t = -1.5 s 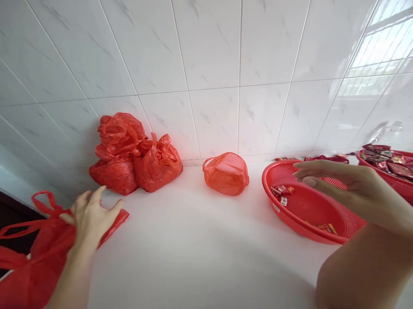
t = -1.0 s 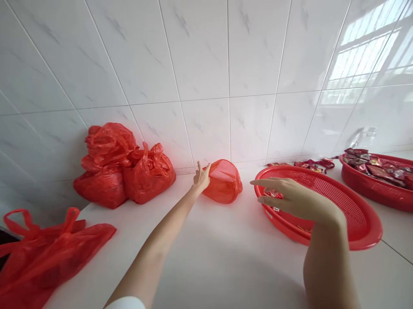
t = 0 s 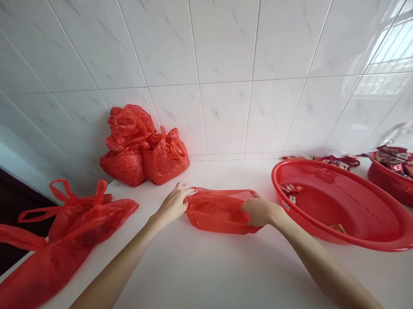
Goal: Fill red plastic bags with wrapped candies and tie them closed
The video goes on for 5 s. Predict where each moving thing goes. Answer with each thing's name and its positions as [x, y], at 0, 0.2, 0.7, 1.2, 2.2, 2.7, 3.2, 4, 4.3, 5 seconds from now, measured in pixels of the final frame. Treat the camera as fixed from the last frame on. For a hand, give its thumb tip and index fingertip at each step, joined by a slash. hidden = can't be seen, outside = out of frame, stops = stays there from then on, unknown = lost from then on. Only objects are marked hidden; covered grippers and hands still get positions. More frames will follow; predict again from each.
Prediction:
thin red plastic bag: [221, 211] [229, 217] [239, 220] [244, 225] [255, 223] [257, 224] [259, 228] [260, 233] stops
handful of wrapped candies: [291, 190] [291, 190] [291, 190] [291, 190] [291, 190] [289, 191] [287, 192] [281, 189] [281, 189] [282, 185]
left hand: [183, 202]/[197, 192] [204, 206]/[214, 198] [218, 199]/[220, 195] [210, 216]/[219, 218] [213, 200]/[215, 206] [214, 203]/[216, 209] [217, 207]/[218, 212] [218, 208]/[220, 213] stops
right hand: [251, 223]/[254, 227] [250, 234]/[261, 231] [258, 239]/[265, 236] [277, 235]/[273, 241] [309, 220]/[312, 218] unknown

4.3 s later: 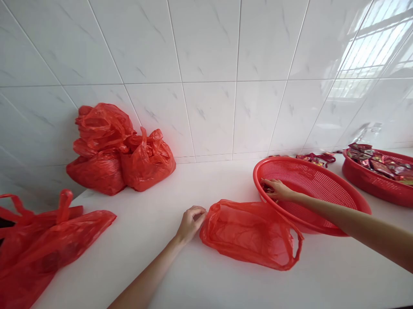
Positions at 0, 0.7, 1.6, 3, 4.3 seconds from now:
thin red plastic bag: [250, 235] [249, 235] [252, 234] [243, 235] [236, 212]
handful of wrapped candies: [268, 189] [269, 184] [276, 165] [224, 221] [224, 221]
left hand: [207, 213]/[209, 218] [208, 214]/[210, 219] [220, 227]/[218, 210] [197, 210]/[205, 203] [197, 211]/[203, 206]
right hand: [262, 193]/[259, 190] [267, 191]/[271, 187] [263, 172]/[270, 164] [269, 265]/[259, 252] [263, 190]/[265, 191]

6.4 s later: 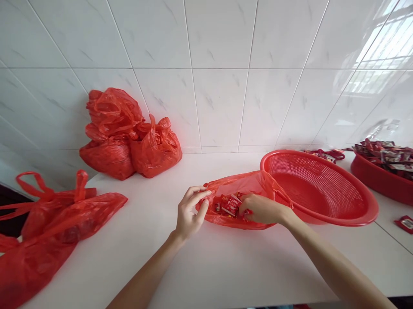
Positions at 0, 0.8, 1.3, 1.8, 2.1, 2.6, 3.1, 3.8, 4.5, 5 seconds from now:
thin red plastic bag: [240, 202] [238, 200] [239, 189] [236, 193] [240, 191] [238, 184] [237, 187] [237, 182] [223, 195] [230, 189]
left hand: [205, 198]/[212, 194] [201, 190]/[199, 179] [197, 163]/[193, 149] [198, 131]/[194, 117] [203, 148]/[209, 145] [192, 144]/[183, 145] [188, 180]/[199, 153] [191, 163]/[194, 149] [187, 156]/[188, 160] unknown
right hand: [248, 213]/[240, 219] [277, 193]/[268, 180] [296, 154]/[289, 144] [300, 138]/[286, 120] [294, 142]/[284, 123] [289, 140]/[281, 126] [283, 145]/[273, 131] [291, 137]/[289, 122] [250, 199]/[240, 175] [245, 149]/[268, 162]

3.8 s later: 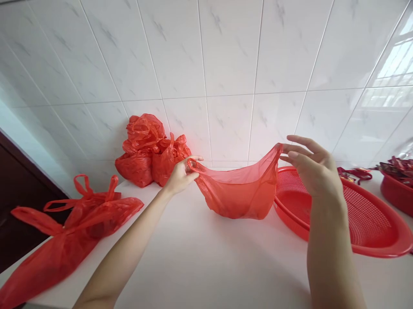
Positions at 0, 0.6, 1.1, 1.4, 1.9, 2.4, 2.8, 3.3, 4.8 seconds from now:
thin red plastic bag: [239, 192] [226, 205] [231, 198] [232, 207] [237, 211] [233, 196] [232, 196] [240, 199] [246, 207]
left hand: [199, 173]/[203, 161] [197, 167]/[197, 171] unknown
right hand: [287, 151]/[286, 138] [250, 210]/[243, 187] [246, 162]/[269, 174] [254, 157]/[257, 180] [241, 169]/[246, 187] [238, 176]/[244, 164] [242, 170]/[246, 175] [246, 169]/[251, 172] [249, 183]/[251, 176]

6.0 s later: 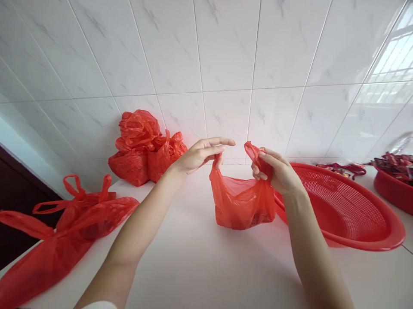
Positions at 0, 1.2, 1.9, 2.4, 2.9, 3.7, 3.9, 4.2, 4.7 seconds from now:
thin red plastic bag: [243, 203] [239, 197] [238, 195] [249, 204] [243, 206] [231, 197] [233, 199] [233, 198] [229, 204]
left hand: [229, 149]/[237, 147] [220, 171]/[212, 157] [211, 157]/[211, 164] [243, 160]/[241, 161] [245, 166]/[239, 185] [230, 169]/[233, 166] [224, 174]/[224, 172] [221, 176]/[220, 177] [240, 173]/[240, 167]
right hand: [255, 152]/[260, 162] [250, 149]/[251, 162] [254, 148]/[257, 161] [240, 167]/[245, 179] [247, 180]/[241, 181] [242, 174]/[244, 177] [249, 187]/[251, 192] [256, 193]/[259, 199] [236, 168]/[236, 168]

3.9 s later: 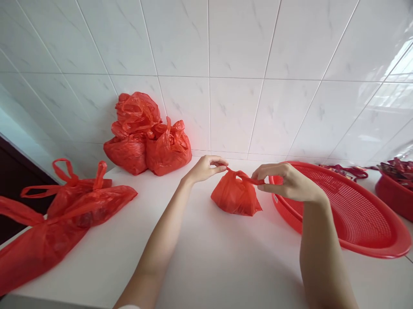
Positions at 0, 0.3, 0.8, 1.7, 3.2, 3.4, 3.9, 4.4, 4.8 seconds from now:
thin red plastic bag: [236, 196] [235, 194] [233, 202] [235, 211] [91, 213] [76, 207] stops
left hand: [229, 169]/[228, 167] [224, 171]/[223, 171] [248, 169]/[248, 164] [221, 145]/[225, 153] [92, 178]/[37, 150] [118, 166]/[96, 145] [174, 150]/[175, 144] [162, 134]/[153, 120] [164, 132]/[165, 124]
right hand: [258, 185]/[259, 190] [265, 193]/[267, 199] [247, 165]/[246, 164] [221, 191]/[235, 195] [294, 188]/[282, 179] [292, 189]/[280, 179] [288, 197]/[277, 183] [289, 197]/[281, 183] [284, 196]/[274, 180]

